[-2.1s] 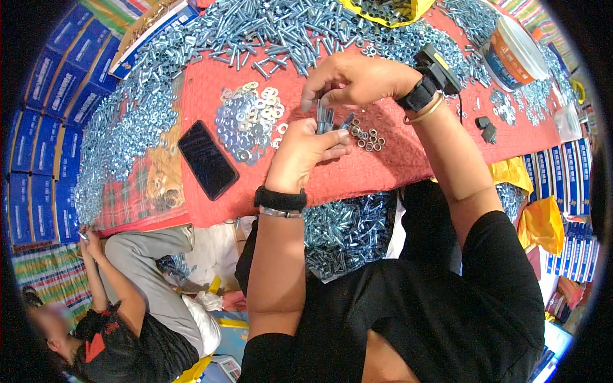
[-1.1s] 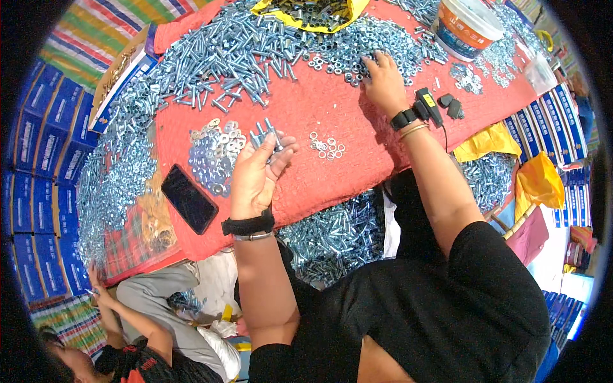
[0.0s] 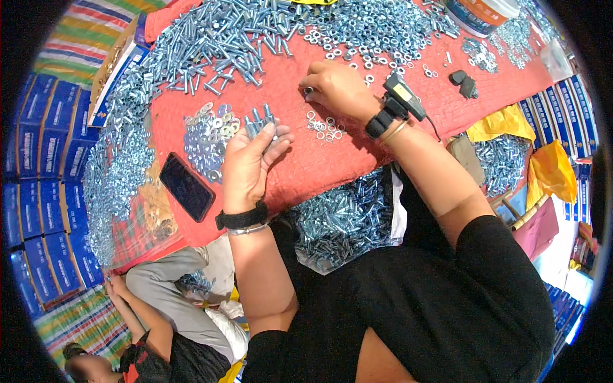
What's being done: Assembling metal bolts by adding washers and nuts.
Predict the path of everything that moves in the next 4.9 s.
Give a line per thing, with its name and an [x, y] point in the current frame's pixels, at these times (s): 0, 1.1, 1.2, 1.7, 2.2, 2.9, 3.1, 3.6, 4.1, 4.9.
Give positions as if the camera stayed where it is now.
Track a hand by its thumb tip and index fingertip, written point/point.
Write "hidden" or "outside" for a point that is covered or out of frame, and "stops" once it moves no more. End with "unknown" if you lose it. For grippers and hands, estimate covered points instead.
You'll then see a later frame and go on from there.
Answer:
steel sleeve bolt: [250, 128] [273, 132] [270, 132] [207, 156] [197, 165] [217, 159] [217, 159] [218, 158] [226, 158] [214, 164]
steel sleeve bolt: [260, 124] [282, 129] [279, 130] [215, 151] [205, 159] [223, 154] [224, 154] [224, 153] [233, 154] [221, 158]
steel sleeve bolt: [270, 121] [293, 127] [289, 127] [225, 147] [216, 154] [231, 149] [231, 148] [232, 148] [240, 151] [230, 153]
flat steel washer: hidden hidden hidden hidden hidden hidden [231, 131] [231, 138] [230, 146] hidden
left hand: [268, 126]/[273, 124] [287, 134]/[289, 134] [287, 135]/[288, 135] [225, 151]/[229, 143] [211, 159]/[215, 155] [233, 158]/[235, 154] [233, 158]/[236, 152] [234, 156]/[237, 148] [241, 157]/[245, 151] [230, 160]/[235, 154]
right hand: [311, 93]/[310, 85] [310, 105]/[311, 96] [311, 105]/[313, 97] [241, 139]/[225, 124] [261, 131]/[256, 125] [250, 120]/[251, 114] [235, 129]/[239, 124] [238, 137]/[236, 130] [236, 142]/[230, 136] [242, 134]/[234, 128]

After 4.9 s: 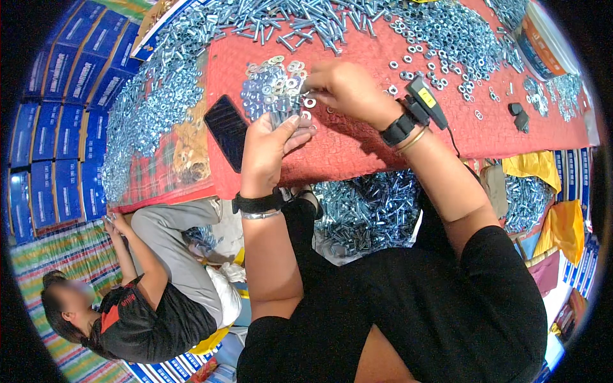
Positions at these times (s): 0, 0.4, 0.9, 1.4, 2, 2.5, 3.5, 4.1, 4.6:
steel sleeve bolt: [275, 116] [281, 116] [290, 121] [301, 119] [314, 117] [327, 114] [341, 104] [345, 99] [344, 98]
steel sleeve bolt: [284, 112] [290, 112] hidden hidden [328, 110] [338, 110] [353, 103] [357, 98] [356, 96]
steel sleeve bolt: [296, 109] [301, 109] hidden hidden [340, 110] [351, 110] [366, 104] [370, 100] [369, 99]
flat steel washer: hidden hidden hidden hidden [342, 107] [352, 107] [367, 102] [371, 97] [371, 96]
flat steel washer: [305, 88] hidden hidden hidden [328, 107] [340, 108] [355, 101] [359, 96] [357, 95]
left hand: [295, 116]/[299, 112] [299, 119]/[303, 116] [310, 125]/[315, 115] [313, 129]/[316, 114] [338, 118]/[343, 117] [348, 118]/[351, 117] [365, 112]/[361, 109] [368, 109]/[365, 104] [369, 107]/[365, 102]
right hand: [314, 94]/[308, 86] [315, 93]/[317, 89] [300, 112]/[298, 104] [302, 124]/[302, 117] [394, 97]/[390, 87] [389, 96]/[384, 88] [382, 94]/[371, 85] [383, 93]/[371, 84] [381, 88]/[370, 80]

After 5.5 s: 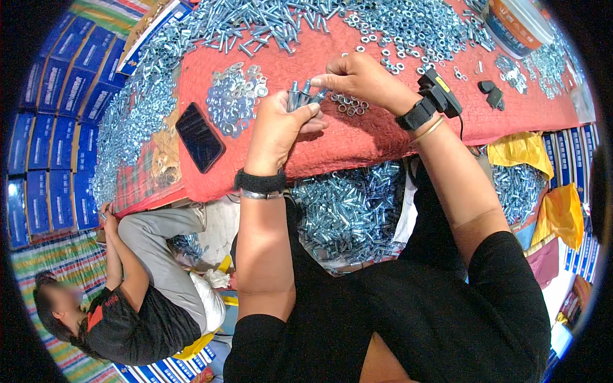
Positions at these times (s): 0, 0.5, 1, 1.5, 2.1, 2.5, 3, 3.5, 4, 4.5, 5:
steel sleeve bolt: [293, 97] [287, 96] [287, 98] [294, 101] [284, 95] [285, 96] [285, 99] [295, 99] [313, 104] [301, 99] [300, 98]
steel sleeve bolt: [304, 95] [299, 93] [299, 95] [306, 99] [296, 90] [297, 91] [295, 95] [306, 96] [324, 102] [319, 98] [319, 99]
steel hex nut: hidden hidden hidden hidden [362, 64] [358, 62] [351, 70] [343, 79] [334, 90] [326, 86] [325, 90]
flat steel washer: [305, 93] [300, 90] [300, 93] [307, 97] [297, 90] [297, 91] [296, 94] [307, 96] [325, 102] [321, 95] [321, 97]
left hand: [317, 104]/[314, 100] [310, 101]/[308, 100] [310, 104]/[309, 103] [315, 109]/[316, 109] [306, 98]/[308, 93] [303, 96]/[308, 98] [303, 99]/[306, 103] [313, 101]/[318, 104] [329, 111]/[333, 113] [317, 101]/[322, 105] [318, 102]/[320, 105]
right hand: [317, 81]/[335, 85] [330, 54]/[332, 85] [334, 54]/[338, 93] [329, 92]/[328, 97] [361, 72]/[359, 63] [358, 65]/[359, 60] [367, 91]/[358, 83] [364, 95]/[357, 86] [341, 95]/[335, 89] [333, 93]/[325, 84] [322, 78]/[329, 85]

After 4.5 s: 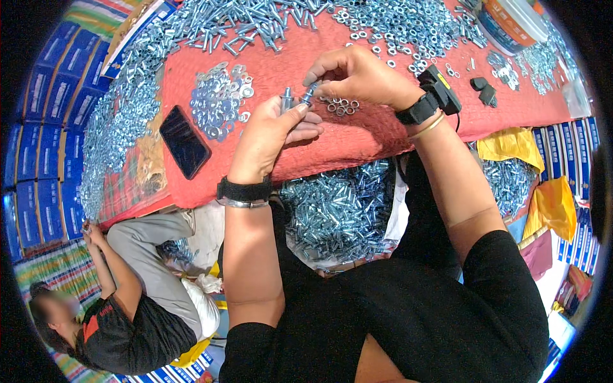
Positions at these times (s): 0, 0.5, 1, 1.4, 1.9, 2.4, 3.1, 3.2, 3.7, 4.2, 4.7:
steel sleeve bolt: [286, 101] [286, 100] [283, 103] [308, 140] [277, 100] [276, 103] [297, 106] [300, 107] [295, 108] [288, 106] [288, 106]
steel sleeve bolt: [306, 99] [306, 99] [303, 104] [335, 170] hidden hidden hidden hidden hidden hidden hidden
steel hex nut: [313, 86] [311, 91] [309, 95] [348, 173] hidden hidden hidden hidden hidden hidden hidden
steel hex nut: hidden hidden hidden hidden hidden [335, 71] [324, 83] [312, 90] [304, 92] [297, 99] [294, 103]
left hand: [304, 102]/[309, 106] [304, 103]/[306, 106] [301, 107]/[305, 108] [320, 149]/[326, 148] [298, 105]/[302, 103] [297, 111]/[301, 106] [312, 116]/[315, 113] [314, 118]/[319, 113] [293, 97]/[305, 94] [270, 90]/[275, 90] [267, 89]/[266, 89]
right hand: [320, 93]/[312, 84] [309, 78]/[316, 85] [321, 78]/[323, 92] [344, 83]/[342, 80] [342, 73]/[338, 66] [338, 78]/[332, 71] [335, 84]/[330, 75] [324, 93]/[320, 85] [314, 98]/[308, 91] [303, 103]/[291, 87] [294, 102]/[290, 101]

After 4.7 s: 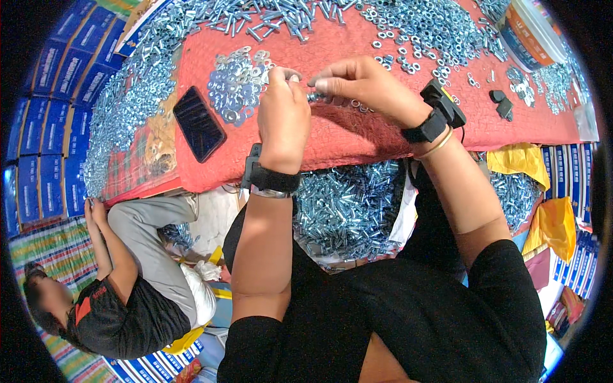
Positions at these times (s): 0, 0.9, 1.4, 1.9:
right hand: [320, 93]/[315, 91] [321, 94]/[315, 82] [319, 90]/[328, 93] [324, 77]/[324, 95]

